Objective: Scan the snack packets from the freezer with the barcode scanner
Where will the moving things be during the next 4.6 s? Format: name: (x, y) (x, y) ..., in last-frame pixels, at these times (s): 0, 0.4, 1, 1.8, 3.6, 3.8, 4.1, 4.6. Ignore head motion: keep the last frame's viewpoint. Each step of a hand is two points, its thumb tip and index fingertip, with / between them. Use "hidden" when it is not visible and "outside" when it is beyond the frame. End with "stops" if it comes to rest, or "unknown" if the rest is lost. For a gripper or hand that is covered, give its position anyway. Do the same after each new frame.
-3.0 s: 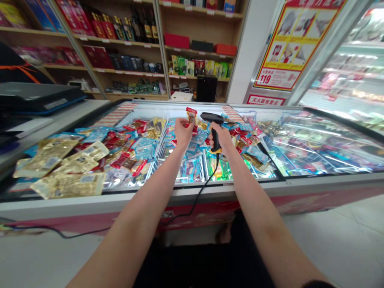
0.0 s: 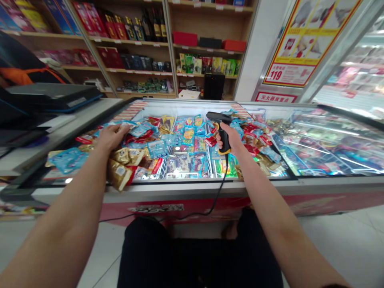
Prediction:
black and yellow barcode scanner: (223, 130) (221, 132) (220, 133) (218, 124) (238, 119) (242, 118) (238, 119) (225, 124)
heap of gold, red and blue snack packets: hidden hidden (163, 142) (151, 140) stops
blue snack packet: hidden hidden hidden (198, 117) (218, 111) (224, 121) hidden hidden
right hand: (217, 119)/(220, 131) (214, 122)/(218, 132) (214, 123)/(216, 132) (213, 116)/(214, 124) (239, 112)/(237, 118) (243, 110)/(240, 117) (237, 108)/(237, 117) (222, 116)/(224, 124)

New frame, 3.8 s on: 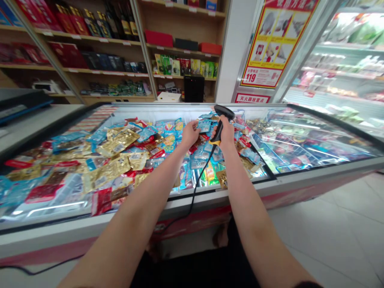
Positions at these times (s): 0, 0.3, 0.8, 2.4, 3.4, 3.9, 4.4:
black and yellow barcode scanner: (221, 122) (217, 124) (205, 130) (182, 137) (180, 139) (197, 127) (196, 126)
blue snack packet: hidden hidden hidden hidden hidden (179, 126) (190, 133)
left hand: (200, 130)/(199, 124) (191, 130)/(192, 125) (153, 134)/(150, 130) unknown
right hand: (221, 114)/(219, 122) (215, 113)/(215, 122) (200, 122)/(203, 130) (173, 130)/(178, 137) (173, 133)/(177, 140) (192, 117)/(194, 126) (190, 115)/(192, 125)

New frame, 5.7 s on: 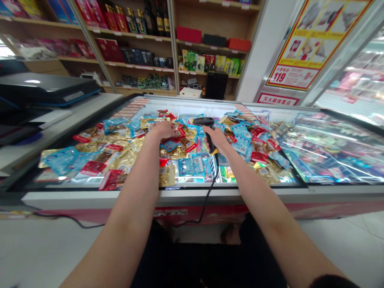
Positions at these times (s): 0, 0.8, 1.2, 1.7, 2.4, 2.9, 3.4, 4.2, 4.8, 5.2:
black and yellow barcode scanner: (208, 134) (210, 130) (211, 129) (211, 128) (211, 129) (211, 129) (211, 129) (235, 118) (230, 119) (222, 123)
red-edged snack packet: (177, 130) (183, 120) (189, 120) (189, 119) (189, 119) (189, 119) (189, 119) (215, 120) (213, 134) hidden
left hand: (177, 138)/(173, 133) (182, 120)/(178, 115) (189, 120)/(185, 117) (188, 120)/(184, 117) (187, 120)/(184, 117) (186, 119)/(183, 116) (187, 119)/(184, 116) (212, 120)/(206, 115) (210, 132)/(209, 130) (196, 134)/(190, 135)
right hand: (201, 127)/(205, 134) (205, 123)/(207, 131) (205, 121)/(208, 130) (205, 120)/(208, 129) (204, 121)/(209, 130) (204, 120)/(209, 130) (204, 121)/(208, 130) (234, 103)/(233, 117) (229, 105)/(229, 117) (218, 111)/(220, 122)

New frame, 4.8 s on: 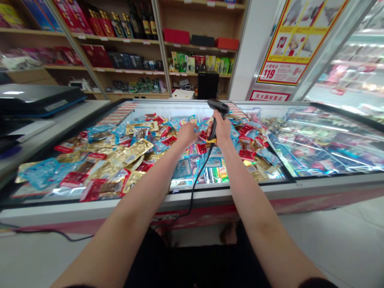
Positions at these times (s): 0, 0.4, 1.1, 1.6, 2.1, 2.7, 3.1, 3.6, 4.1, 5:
black and yellow barcode scanner: (215, 119) (208, 123) (202, 127) (200, 128) (199, 129) (197, 132) (197, 133) (197, 132) (213, 124) (212, 123)
gold snack packet: hidden hidden (168, 131) (172, 124) (178, 126) (173, 123) (173, 123) (172, 123) (185, 124) (202, 131)
left hand: (199, 133)/(198, 131) (185, 136)/(179, 137) (171, 138)/(168, 134) (171, 129)/(169, 127) (173, 134)/(177, 129) (170, 126)/(168, 126) (169, 125)/(169, 124) (168, 125)/(167, 125) (184, 126)/(179, 120) (198, 137)/(198, 132)
right hand: (212, 105)/(214, 117) (202, 112)/(206, 123) (196, 118)/(201, 127) (192, 120)/(198, 130) (189, 121)/(196, 130) (189, 127)/(194, 136) (189, 127)/(194, 136) (190, 126)/(194, 134) (209, 112)/(211, 122) (209, 110)/(211, 121)

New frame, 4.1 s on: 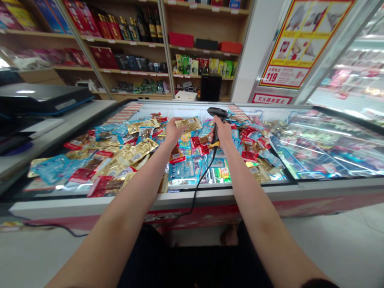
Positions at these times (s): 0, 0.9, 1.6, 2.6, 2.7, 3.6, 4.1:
black and yellow barcode scanner: (216, 125) (216, 124) (200, 134) (200, 134) (199, 134) (198, 135) (203, 133)
gold snack packet: (189, 125) (205, 131) hidden hidden hidden hidden hidden
red-edged snack packet: hidden hidden (169, 143) (175, 124) (175, 124) (173, 123) (179, 124)
left hand: (187, 127)/(183, 120) (201, 138)/(201, 133) (175, 152)/(172, 140) (175, 125)/(170, 123) (175, 125)/(170, 123) (174, 123)/(168, 122) (180, 122)/(173, 123)
right hand: (213, 113)/(215, 123) (212, 111)/(214, 122) (192, 125)/(197, 134) (193, 127)/(196, 134) (194, 127)/(196, 135) (192, 128)/(195, 136) (198, 125)/(200, 132)

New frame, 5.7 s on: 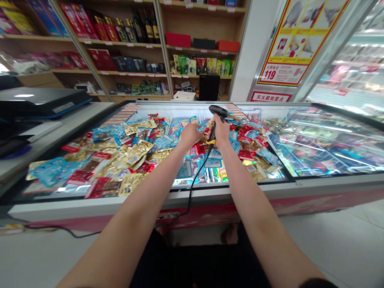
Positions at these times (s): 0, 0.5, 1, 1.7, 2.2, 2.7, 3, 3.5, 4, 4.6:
black and yellow barcode scanner: (215, 122) (198, 133) (195, 135) (193, 134) (193, 135) (193, 135) (193, 136) (214, 122) (218, 120) (210, 125)
blue snack packet: hidden (167, 137) (171, 134) (173, 129) (173, 129) (173, 129) (173, 127) (198, 123) (209, 126) hidden
left hand: (203, 133)/(201, 129) (172, 145)/(166, 140) (169, 136)/(167, 129) (173, 128)/(167, 129) (172, 128)/(166, 129) (171, 128)/(166, 129) (173, 127)/(167, 128) (196, 125)/(191, 120) (209, 132)/(210, 128) (193, 153)/(193, 144)
right hand: (213, 110)/(214, 120) (192, 124)/(196, 133) (189, 128)/(193, 136) (186, 128)/(190, 136) (187, 129)/(190, 138) (187, 129)/(190, 137) (187, 128)/(191, 138) (211, 112)/(212, 122) (214, 107)/(216, 117) (205, 113)/(209, 124)

